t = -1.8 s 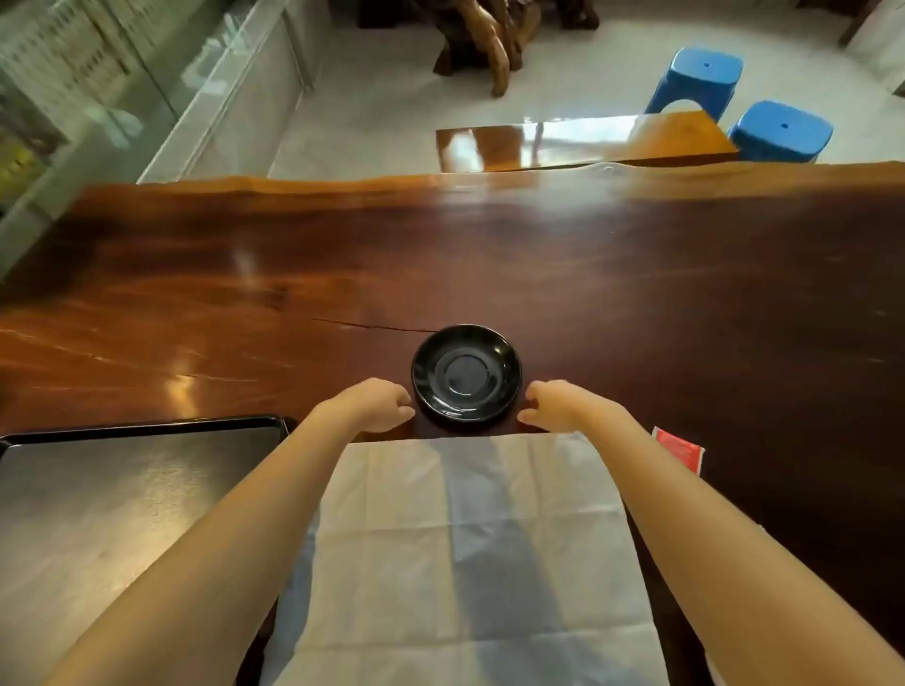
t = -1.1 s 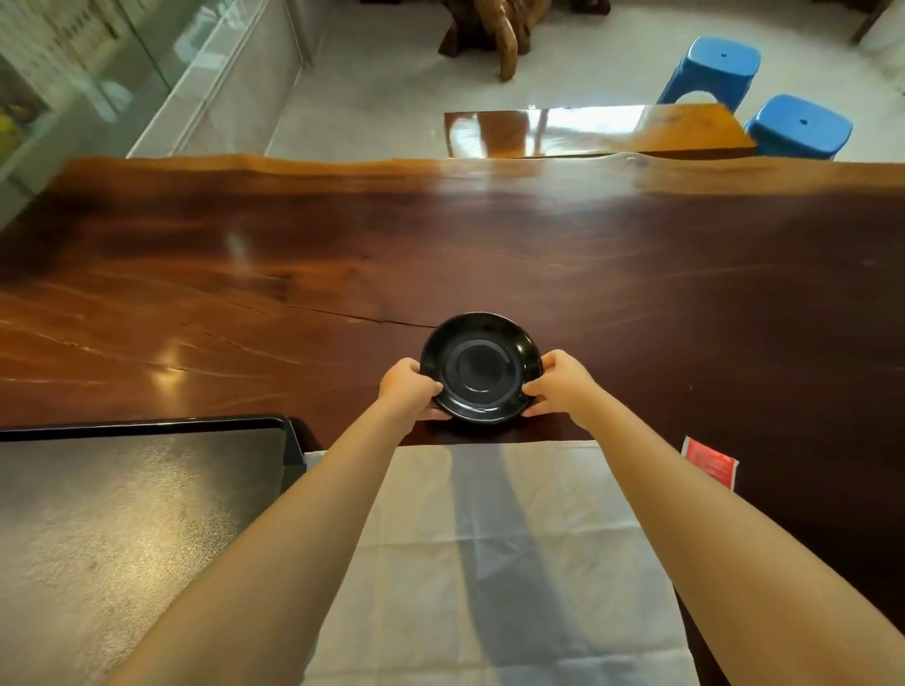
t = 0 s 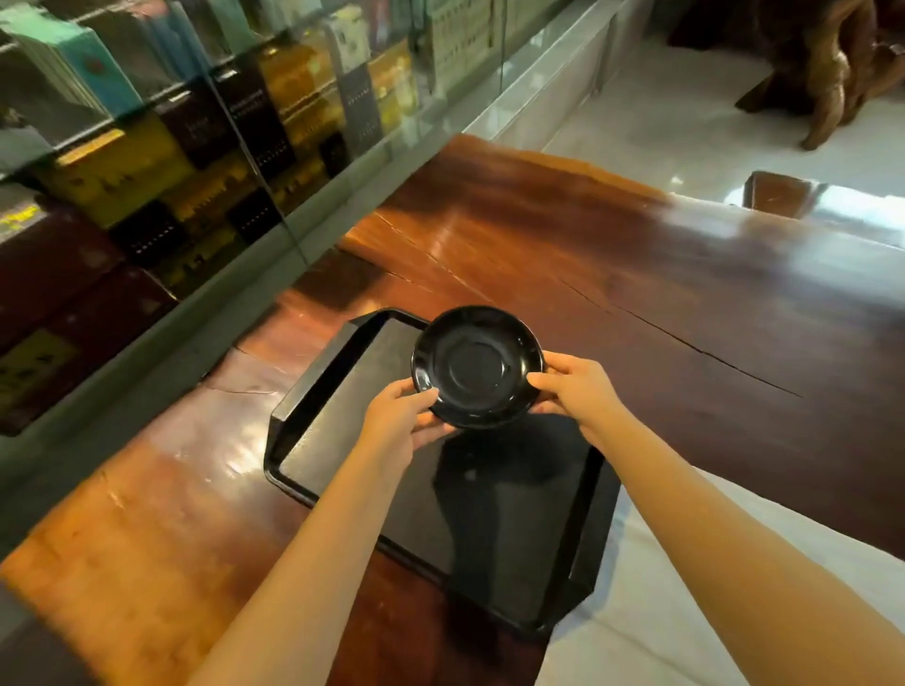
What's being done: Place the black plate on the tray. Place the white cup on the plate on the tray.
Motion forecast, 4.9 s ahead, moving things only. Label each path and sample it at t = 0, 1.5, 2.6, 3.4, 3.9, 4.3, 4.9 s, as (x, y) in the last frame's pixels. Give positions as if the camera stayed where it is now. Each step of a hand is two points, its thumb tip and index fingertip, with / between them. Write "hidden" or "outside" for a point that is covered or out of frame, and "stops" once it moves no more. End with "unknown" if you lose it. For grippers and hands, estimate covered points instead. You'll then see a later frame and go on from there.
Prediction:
black plate: (478, 366) (408, 372) (407, 383) stops
white cup: hidden hidden outside outside outside outside (644, 528)
left hand: (438, 397)/(432, 384) (370, 394)/(363, 389) outside outside outside outside (575, 485)/(585, 473)
right hand: (534, 383)/(527, 357) (450, 379)/(467, 367) outside outside outside outside (637, 617)/(676, 501)

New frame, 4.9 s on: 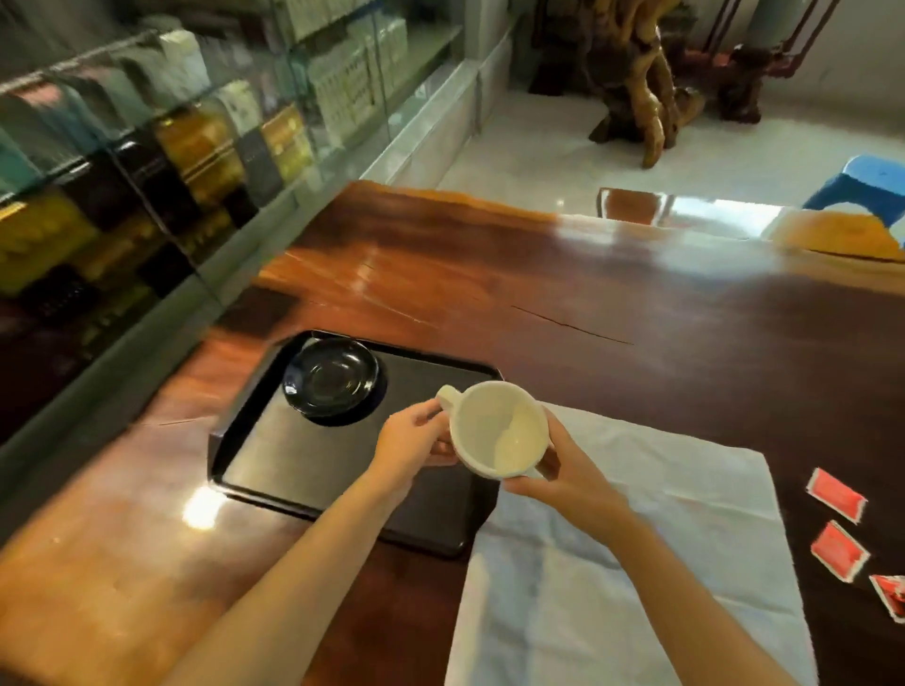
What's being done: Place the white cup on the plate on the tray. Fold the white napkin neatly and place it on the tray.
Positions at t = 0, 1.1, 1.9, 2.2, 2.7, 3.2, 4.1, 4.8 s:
white cup: (499, 430) (326, 357) stops
left hand: (452, 415)/(461, 409) (292, 365)/(300, 352) (299, 383)/(298, 364) (300, 381)/(297, 362) (304, 377)/(301, 359) (305, 381)/(305, 362) (453, 442)/(465, 436) outside/(569, 651)
right hand: (499, 487)/(516, 407) (329, 388)/(340, 343) (323, 392)/(339, 346) (324, 391)/(342, 345) (325, 386)/(340, 340) (323, 385)/(334, 337) (576, 452)/(580, 440) outside/(762, 654)

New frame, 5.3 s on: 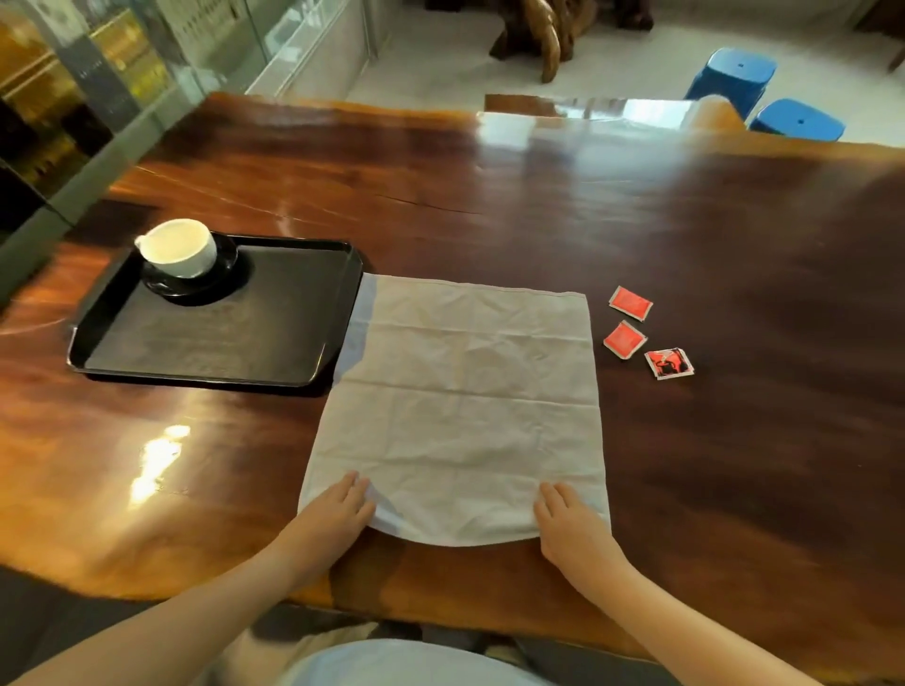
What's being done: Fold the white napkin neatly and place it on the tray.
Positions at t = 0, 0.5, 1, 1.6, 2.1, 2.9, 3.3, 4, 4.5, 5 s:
white cloth napkin: (464, 402) (470, 396) (476, 374) (474, 346) (471, 359) (471, 359) (472, 365) (472, 364) (483, 303) (486, 350)
left hand: (323, 566)/(353, 522) (361, 468)/(374, 451) (305, 415)/(327, 420) (341, 293)/(349, 298) (427, 362)/(430, 336) (398, 313)/(417, 286) (419, 300)/(418, 298) (412, 299)/(408, 306) (375, 246)/(374, 247) (358, 386)/(352, 394)
right hand: (551, 550)/(556, 527) (585, 566)/(569, 535) (635, 416)/(623, 412) (594, 291)/(590, 302) (463, 324)/(471, 307) (540, 326)/(543, 303) (543, 316)/(541, 315) (553, 308)/(553, 313) (604, 267)/(604, 269) (613, 403)/(610, 390)

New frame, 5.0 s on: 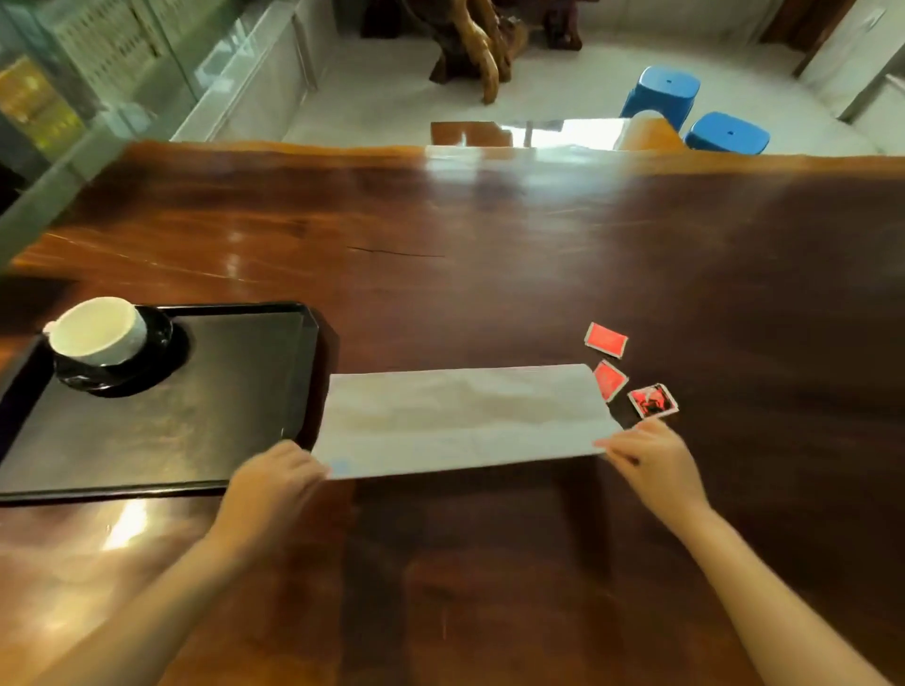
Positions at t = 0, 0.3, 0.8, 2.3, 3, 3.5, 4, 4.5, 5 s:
white cloth napkin: (467, 420) (472, 470) (473, 476) (476, 466) stops
left hand: (326, 486)/(320, 492) (328, 594)/(339, 574) (356, 578)/(341, 568) (515, 428)/(498, 399) (391, 430)/(360, 397) (391, 431)/(362, 397) (470, 409)/(458, 381) (415, 409)/(402, 381) (350, 400)/(355, 398)
right hand: (606, 460)/(601, 447) (609, 533)/(601, 513) (613, 540)/(605, 515) (519, 412)/(515, 380) (518, 393)/(533, 365) (496, 407)/(496, 378) (548, 407)/(558, 378) (548, 408)/(558, 378) (580, 385)/(565, 371)

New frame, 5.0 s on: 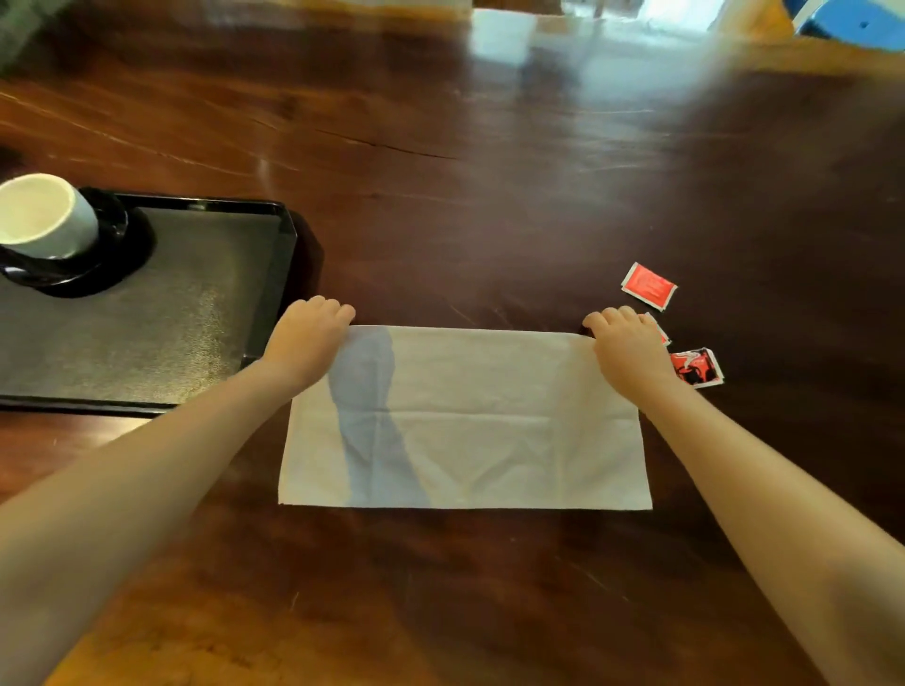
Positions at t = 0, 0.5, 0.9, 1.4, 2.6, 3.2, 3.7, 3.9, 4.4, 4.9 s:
white cloth napkin: (468, 417) (466, 415) (465, 437) stops
left hand: (328, 329)/(335, 328) (302, 322)/(304, 329) (274, 402)/(278, 394) (289, 515)/(298, 495) (297, 493)/(294, 483) (295, 497)/(295, 482) (281, 500)/(289, 479) (295, 509)/(291, 485) (451, 464)/(453, 417) (414, 436)/(407, 384)
right hand: (606, 340)/(591, 321) (617, 326)/(617, 328) (656, 398)/(659, 402) (640, 472)/(638, 459) (637, 490)/(639, 463) (638, 484)/(641, 457) (641, 490)/(644, 459) (637, 492)/(641, 465) (629, 486)/(639, 460) (440, 425)/(450, 381)

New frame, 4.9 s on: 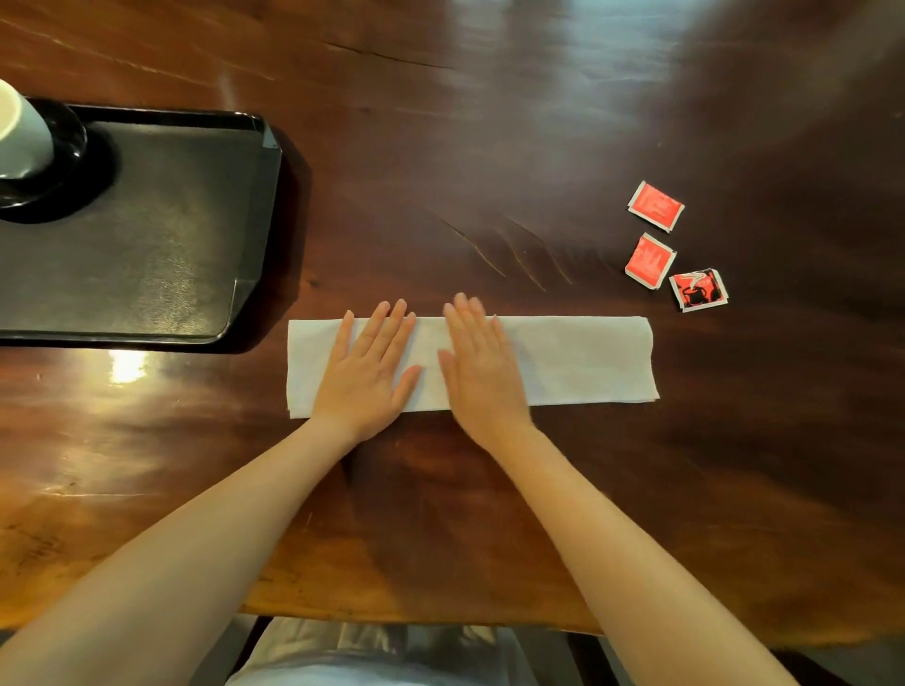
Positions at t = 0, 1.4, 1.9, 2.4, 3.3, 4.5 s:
white cloth napkin: (471, 364) (468, 365) (469, 359) (491, 334) (398, 351) (392, 353)
left hand: (421, 360)/(410, 310) (540, 380)/(530, 327) (377, 357)/(361, 307) (354, 378)/(337, 322) (294, 380)/(281, 346) (322, 378)/(292, 346)
right hand: (447, 347)/(456, 303) (629, 361)/(658, 355) (625, 362)/(639, 364) (673, 283)/(677, 294) (316, 349)/(334, 334) (440, 378)/(468, 335)

